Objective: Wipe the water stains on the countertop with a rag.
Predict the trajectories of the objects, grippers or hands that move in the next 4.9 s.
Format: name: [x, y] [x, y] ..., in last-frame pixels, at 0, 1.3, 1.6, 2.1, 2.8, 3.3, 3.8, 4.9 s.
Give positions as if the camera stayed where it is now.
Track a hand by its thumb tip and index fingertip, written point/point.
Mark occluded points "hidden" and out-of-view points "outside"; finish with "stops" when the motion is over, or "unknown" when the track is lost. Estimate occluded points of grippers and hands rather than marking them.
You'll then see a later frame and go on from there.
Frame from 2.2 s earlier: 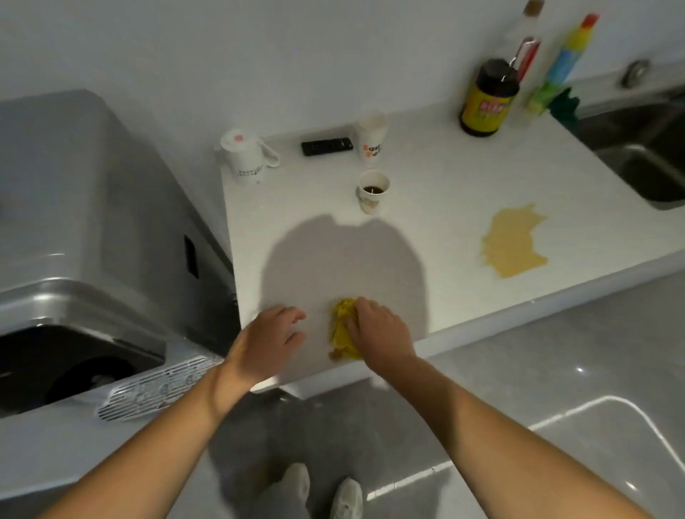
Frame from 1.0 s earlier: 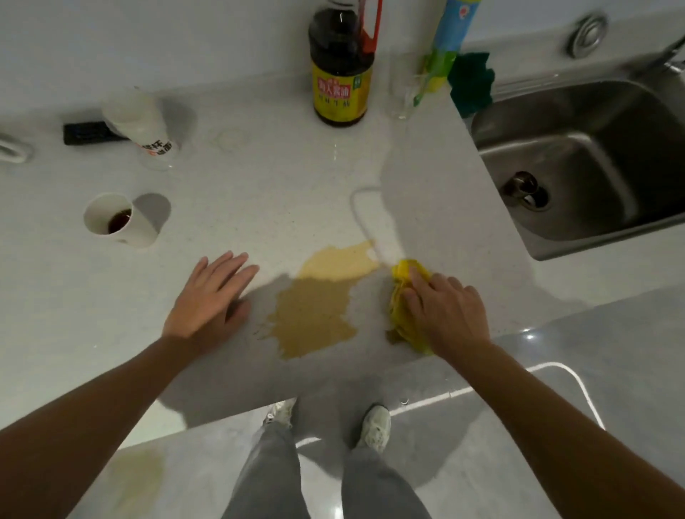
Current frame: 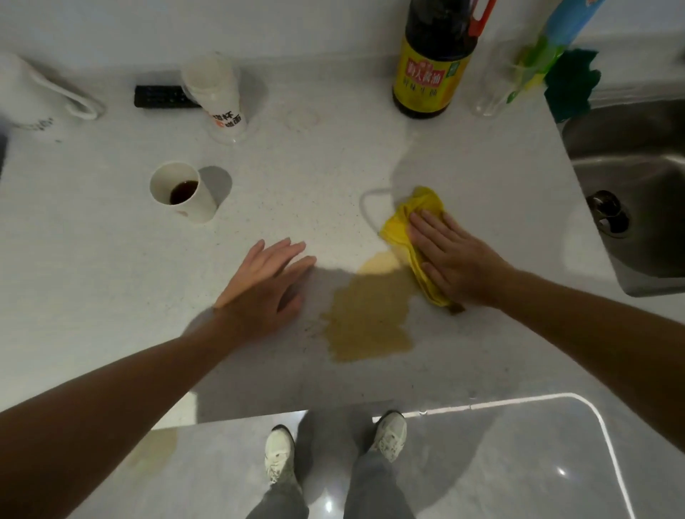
yellow rag: [421, 244] [379, 201] [376, 283] [348, 338] [322, 208] [302, 344] [265, 361] [236, 312]
left hand: [297, 292]/[306, 257] [282, 284]/[288, 253] [279, 307]/[284, 272] [220, 332]/[217, 282] [221, 327]/[217, 279] [211, 323]/[215, 285] [269, 374]/[246, 335] [273, 331]/[258, 290]
right hand: [426, 262]/[416, 226] [376, 221]/[366, 191] [384, 311]/[368, 276] [316, 340]/[355, 311] [322, 234]/[309, 201] [288, 378]/[287, 329] [367, 347]/[364, 313] [456, 287]/[458, 256]

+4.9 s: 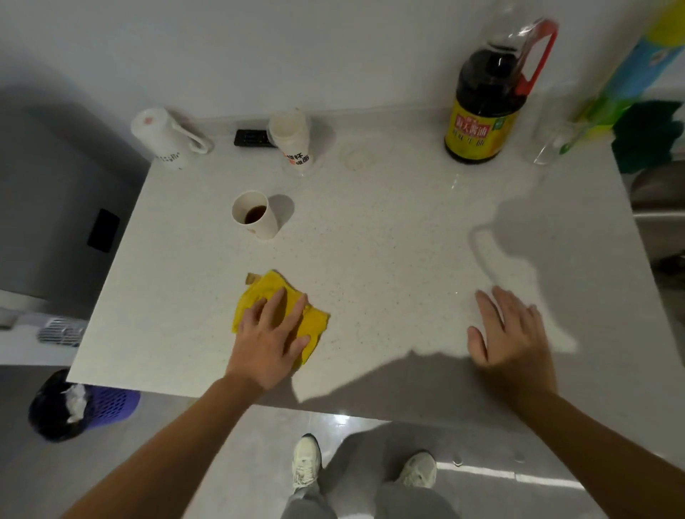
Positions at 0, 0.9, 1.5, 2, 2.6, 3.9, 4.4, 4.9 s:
yellow rag: [278, 317] [413, 311] [360, 206] [419, 342] [332, 252] [371, 276] [412, 272] [221, 460]
left hand: [305, 338]/[299, 301] [427, 341]/[436, 305] [383, 214]/[370, 187] [420, 369]/[441, 334] [350, 253]/[329, 228] [382, 293]/[386, 259] [421, 292]/[430, 266] [200, 424]/[210, 440]
right hand: [480, 328]/[488, 298] [499, 327]/[494, 301] [489, 324]/[491, 300] [501, 335]/[493, 306] [488, 319]/[489, 293] [470, 260]/[483, 230] [492, 260]/[488, 244] [359, 394]/[348, 382]

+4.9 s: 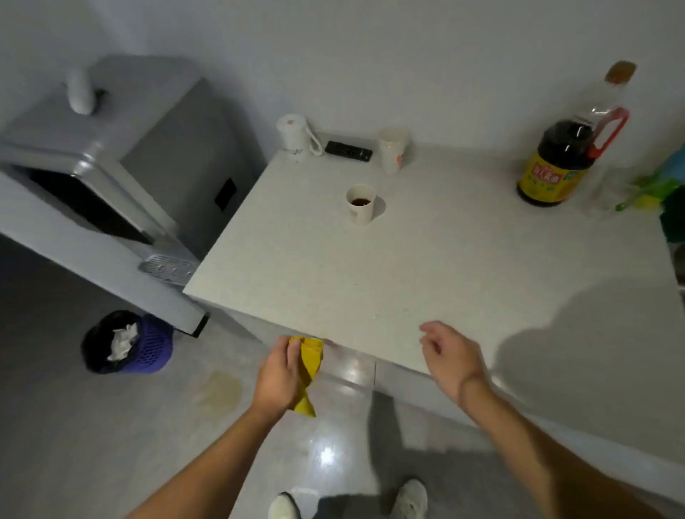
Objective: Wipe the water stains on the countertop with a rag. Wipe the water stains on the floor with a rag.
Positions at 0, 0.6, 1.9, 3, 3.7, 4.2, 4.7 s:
yellow rag: [304, 372] outside [115, 391] [200, 361] [203, 378] [227, 397] [197, 418]
left hand: [294, 340]/[299, 355] outside [119, 381]/[127, 382] [201, 377]/[209, 355] [205, 392]/[211, 372] [214, 406]/[233, 400] [199, 436]/[203, 416]
right hand: [427, 347]/[418, 337] [140, 472]/[127, 489] [160, 422]/[158, 423] [229, 429]/[250, 416] [228, 428]/[249, 415] [228, 437]/[247, 413] [231, 446]/[261, 418]

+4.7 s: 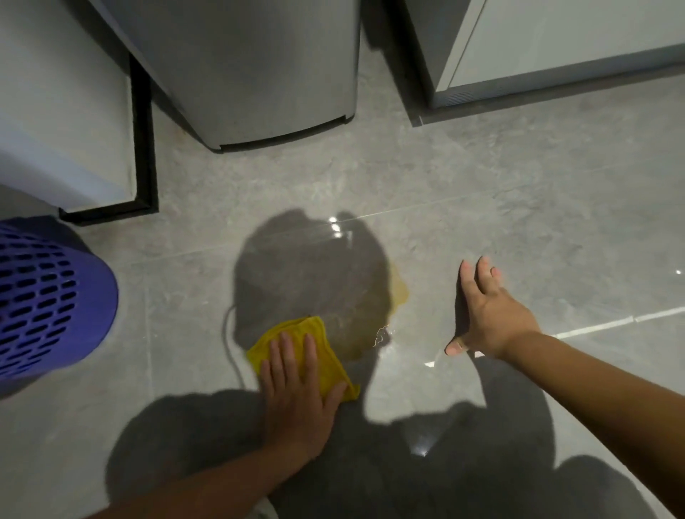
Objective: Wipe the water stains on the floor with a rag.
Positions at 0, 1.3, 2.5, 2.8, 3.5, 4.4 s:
yellow rag: [301, 358] [333, 346] [351, 350] [328, 332] [433, 293] [262, 197]
left hand: [339, 385]/[306, 347] [366, 384]/[344, 330] [339, 401]/[370, 345] [370, 363]/[335, 315] [409, 339]/[445, 296] [296, 224]/[274, 178]
right hand: [444, 353]/[470, 256] [443, 352]/[478, 255] [445, 352]/[484, 256] [444, 353]/[485, 257] [493, 349]/[519, 270] [424, 383]/[449, 336]

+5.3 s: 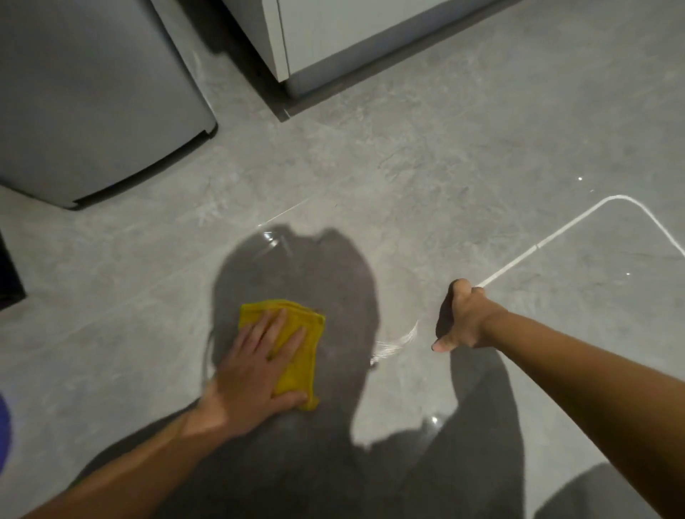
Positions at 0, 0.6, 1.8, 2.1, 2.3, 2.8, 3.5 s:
yellow rag: [283, 350] [398, 250] hidden hidden hidden hidden hidden
left hand: [303, 399]/[299, 333] [399, 298]/[415, 243] unknown
right hand: [432, 352]/[455, 299] [443, 334]/[457, 305] unknown

